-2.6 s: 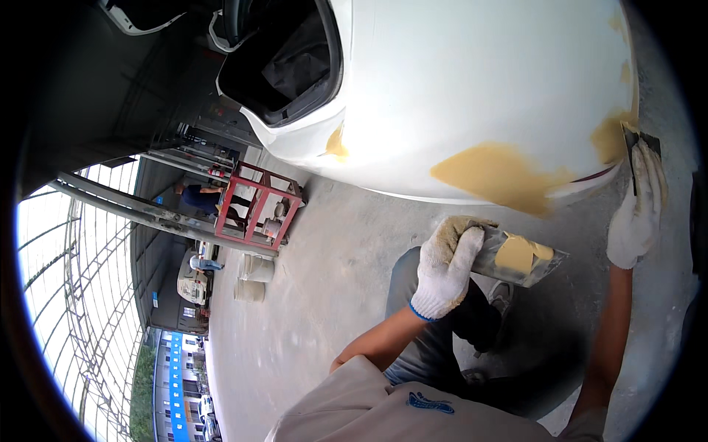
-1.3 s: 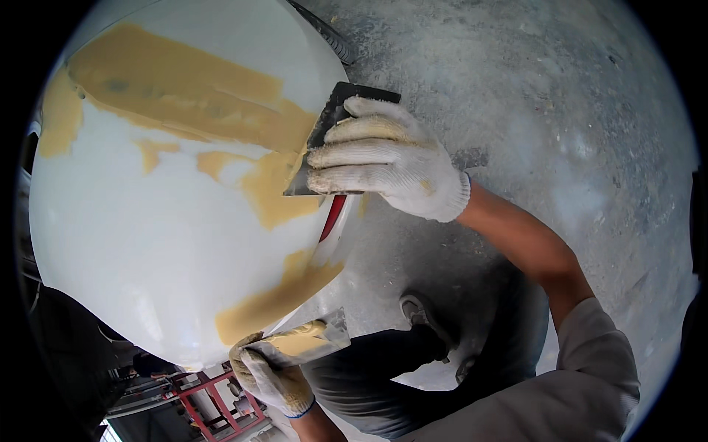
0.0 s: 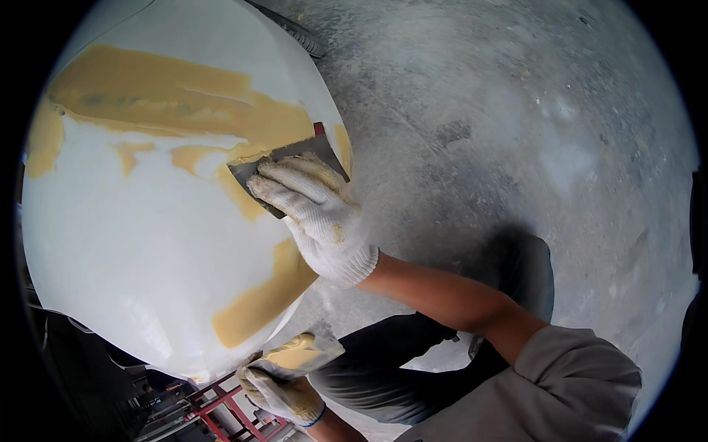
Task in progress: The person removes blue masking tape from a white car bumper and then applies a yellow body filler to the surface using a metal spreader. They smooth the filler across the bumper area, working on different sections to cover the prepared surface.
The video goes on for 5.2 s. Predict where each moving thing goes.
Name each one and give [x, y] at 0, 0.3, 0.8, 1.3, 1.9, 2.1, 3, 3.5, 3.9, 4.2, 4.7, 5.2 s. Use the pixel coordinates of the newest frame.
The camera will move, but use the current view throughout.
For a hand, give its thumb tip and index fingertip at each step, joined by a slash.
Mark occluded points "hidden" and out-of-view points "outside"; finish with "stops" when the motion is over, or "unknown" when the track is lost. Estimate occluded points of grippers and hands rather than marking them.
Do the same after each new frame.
wide metal filler spreader: [288, 173] [299, 219] [391, 272] [376, 251] [378, 243] [433, 158] [253, 35] [139, 53] [128, 75] [123, 42] [98, 66] [82, 63]
narrow metal putty blade: [297, 355] [300, 351] [319, 314] [346, 271] [338, 287] [336, 242] [386, 250] [415, 273] [405, 285] [386, 291] [388, 278] [381, 280]
left hand: [248, 375]/[259, 359] [262, 368]/[257, 356] [259, 342]/[262, 325] [338, 306]/[329, 285] [269, 293]/[276, 279] [276, 279]/[281, 266] [357, 308]/[349, 296] [403, 359]/[391, 344] [386, 369]/[382, 356] [366, 377]/[366, 360] [361, 362]/[359, 345] [353, 365]/[351, 347]
right hand: [282, 206]/[262, 187] [297, 255]/[274, 241] [403, 267]/[387, 251] [385, 220]/[371, 219] [394, 239]/[376, 223] [436, 140]/[425, 144] [275, 32]/[256, 33] [152, 57]/[124, 75] [148, 71]/[116, 90] [148, 44]/[107, 66] [119, 53]/[92, 67] [102, 52]/[78, 65]

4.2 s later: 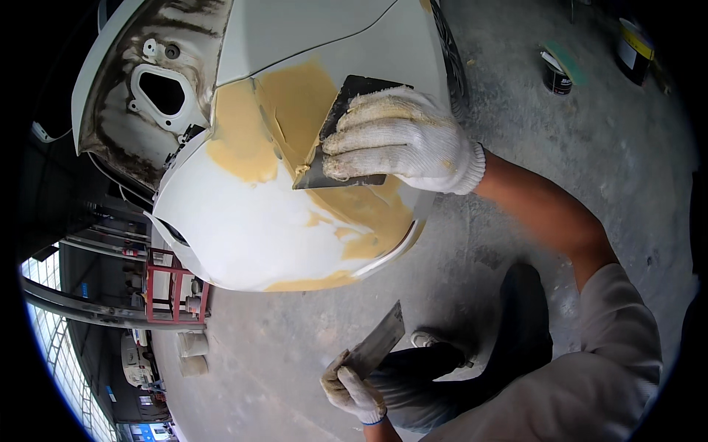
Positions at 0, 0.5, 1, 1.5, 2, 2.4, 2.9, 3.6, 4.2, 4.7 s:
wide metal filler spreader: [350, 133] [317, 124] [300, 91] [323, 124] [386, 210] [413, 282] [356, 78] [421, 173] [365, 143] [291, 118]
narrow metal putty blade: [374, 343] [378, 335] [375, 334] [372, 334] [377, 334] [394, 319] [346, 328] [371, 317] [332, 325] [345, 332]
left hand: [342, 369]/[342, 359] [340, 359]/[342, 350] [337, 359]/[338, 348] [336, 357]/[338, 348] [345, 353]/[345, 346] [345, 329]/[350, 321] [299, 349]/[308, 337] [329, 328]/[334, 320] [279, 353]/[291, 336] [298, 356]/[306, 341]
right hand: [365, 155]/[332, 160] [340, 131]/[313, 122] [324, 102]/[296, 93] [337, 141]/[308, 137] [389, 242]/[375, 241] [424, 284]/[404, 267] [378, 90]/[355, 77] [426, 202]/[409, 204] [396, 157]/[370, 143] [318, 121]/[291, 118]

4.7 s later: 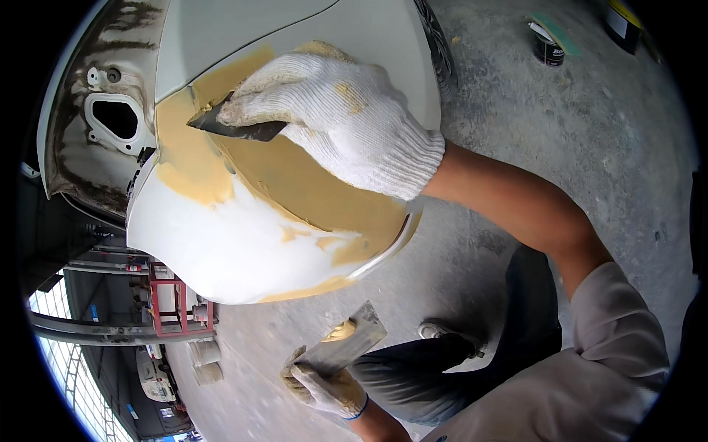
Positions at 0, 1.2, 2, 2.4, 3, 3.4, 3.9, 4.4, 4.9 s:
wide metal filler spreader: [241, 119] [418, 290] [394, 320] [407, 336] [248, 62] [355, 193] [396, 256] [408, 191] [362, 259]
narrow metal putty blade: [343, 343] [382, 324] [372, 343] [389, 356] [369, 355] [374, 347] [382, 338] [320, 354] [323, 353]
left hand: [294, 373]/[304, 354] [332, 333]/[335, 322] [368, 361]/[369, 352] [345, 365]/[351, 355] [320, 376]/[330, 365] [325, 367]/[338, 356] [335, 350]/[342, 339] [279, 378]/[284, 364] [295, 371]/[283, 362]
right hand: [274, 118]/[242, 119] [436, 297]/[410, 279] [400, 315]/[398, 306] [421, 349]/[404, 328] [264, 81]/[246, 66] [364, 224]/[339, 225] [414, 262]/[399, 254] [401, 213]/[397, 193] [365, 274]/[360, 260]

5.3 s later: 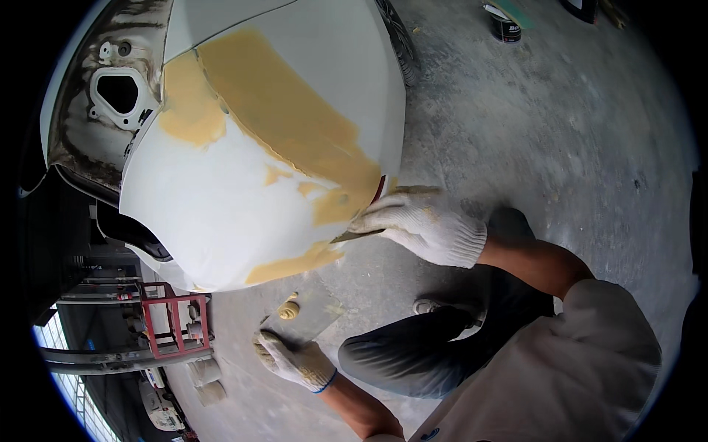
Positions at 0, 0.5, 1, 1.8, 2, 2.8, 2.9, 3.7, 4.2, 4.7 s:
wide metal filler spreader: [361, 231] [322, 144] [379, 252] [353, 217] [366, 223] [382, 247] [391, 236] [363, 118] [231, 51] [236, 57]
narrow metal putty blade: [302, 314] [339, 313] [354, 291] [329, 296] [331, 279] [371, 287] [370, 280] [294, 257] [325, 282] [324, 285]
left hand: [261, 337]/[270, 325] [295, 335]/[303, 327] [301, 308]/[308, 298] [297, 330]/[304, 320] [300, 317]/[309, 305] [325, 300]/[330, 292] [312, 298]/[318, 289] [250, 297]/[265, 291] [281, 315]/[295, 314] [281, 316]/[297, 313]
right hand: [379, 238]/[356, 226] [330, 186]/[300, 185] [403, 248]/[373, 241] [348, 201]/[343, 188] [353, 202]/[355, 199] [405, 246]/[373, 234] [411, 239]/[383, 233] [397, 168]/[362, 178] [277, 84]/[247, 107] [271, 90]/[250, 112]

